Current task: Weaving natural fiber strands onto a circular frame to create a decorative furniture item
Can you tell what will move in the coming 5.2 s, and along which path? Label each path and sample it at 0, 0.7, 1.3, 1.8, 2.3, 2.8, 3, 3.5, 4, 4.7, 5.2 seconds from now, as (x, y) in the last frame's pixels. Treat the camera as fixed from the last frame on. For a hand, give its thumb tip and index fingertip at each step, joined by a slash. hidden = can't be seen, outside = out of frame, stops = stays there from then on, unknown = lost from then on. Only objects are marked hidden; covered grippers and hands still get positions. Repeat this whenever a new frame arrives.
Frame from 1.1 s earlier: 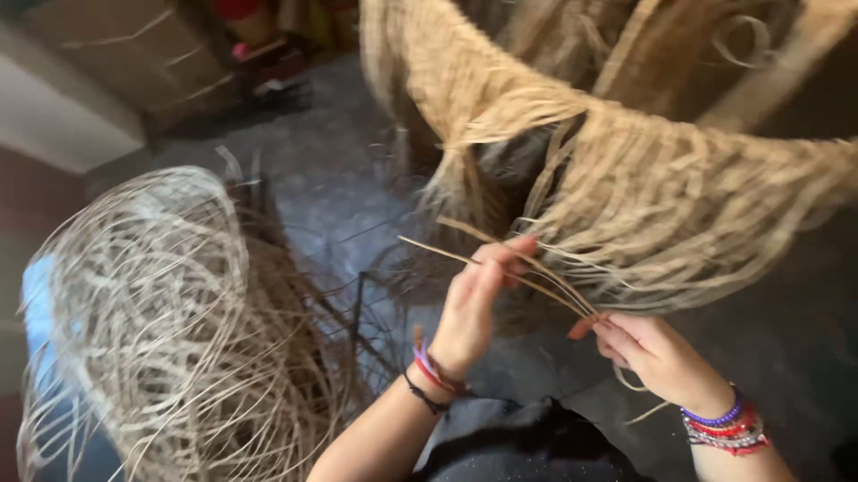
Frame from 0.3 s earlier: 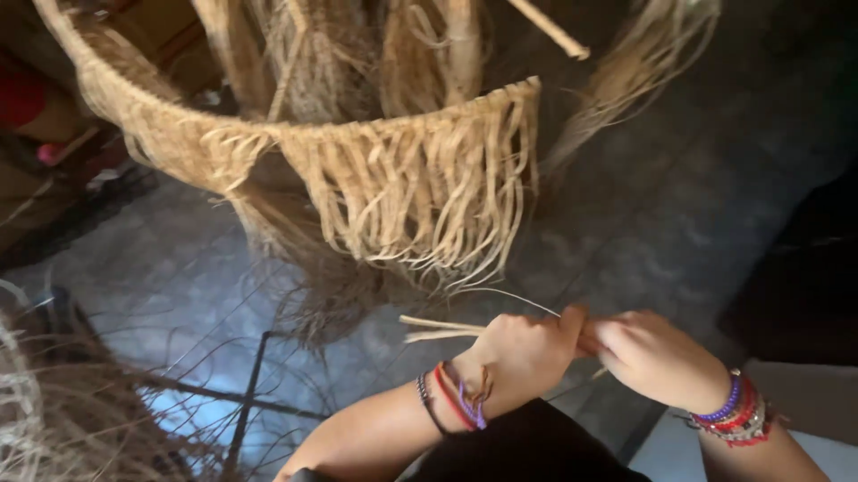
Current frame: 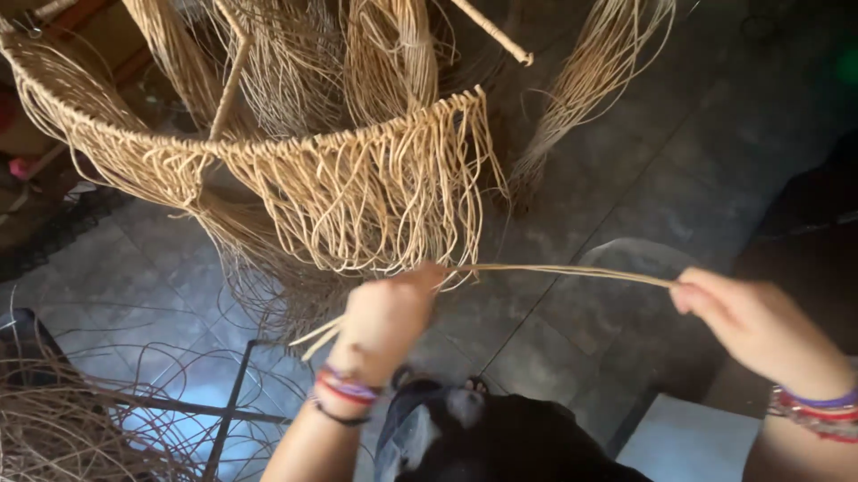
small bunch of tan fiber strands: (536, 268) (500, 240) (533, 180) (532, 170) (535, 161) (515, 159) (511, 159) (511, 157) (525, 143) (467, 93) (494, 87)
left hand: (426, 289)/(435, 286) (470, 260)/(457, 236) (542, 202)/(515, 166) (549, 187)/(516, 162) (546, 164)/(530, 175) (507, 169)/(515, 191) (504, 167)/(514, 187) (508, 151)/(521, 180) (516, 141)/(526, 158) (524, 123)/(473, 99) (516, 138)/(512, 146)
right hand: (680, 300)/(673, 311) (545, 237)/(555, 239) (541, 186)/(553, 187) (542, 174)/(546, 174) (546, 156)/(547, 162) (534, 130)/(517, 145) (531, 143)/(510, 151) (520, 172)/(507, 157) (543, 137)/(531, 141) (493, 84)/(502, 87) (530, 102)/(512, 67)

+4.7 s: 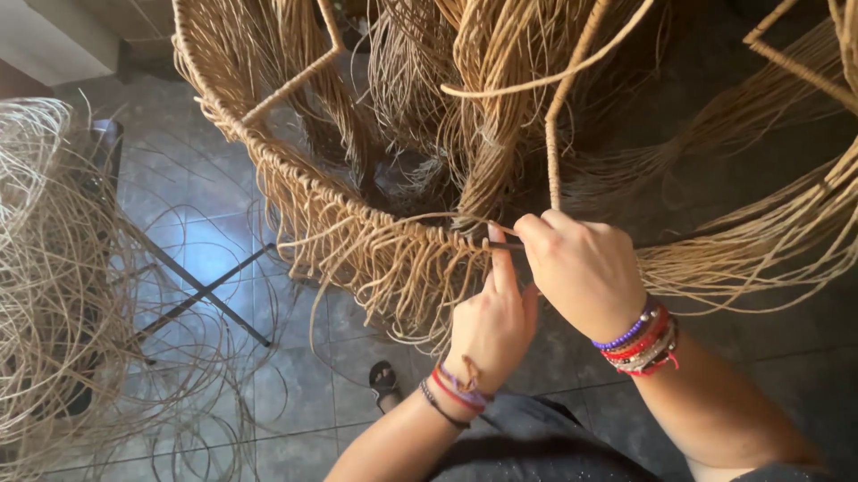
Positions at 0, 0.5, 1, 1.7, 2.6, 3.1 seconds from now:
small bunch of tan fiber strands: (499, 226) (533, 237) (551, 265) (535, 260) (524, 300) (506, 259)
left hand: (536, 292)/(500, 236) (527, 293)/(519, 296) (548, 265)/(535, 274) (413, 304)/(399, 339) (408, 272)/(411, 247) (510, 274)/(527, 239)
right hand: (527, 237)/(535, 246) (546, 284)/(548, 241) (548, 301)/(562, 290) (558, 285)/(543, 294) (534, 300)/(523, 296) (538, 300)/(521, 304)

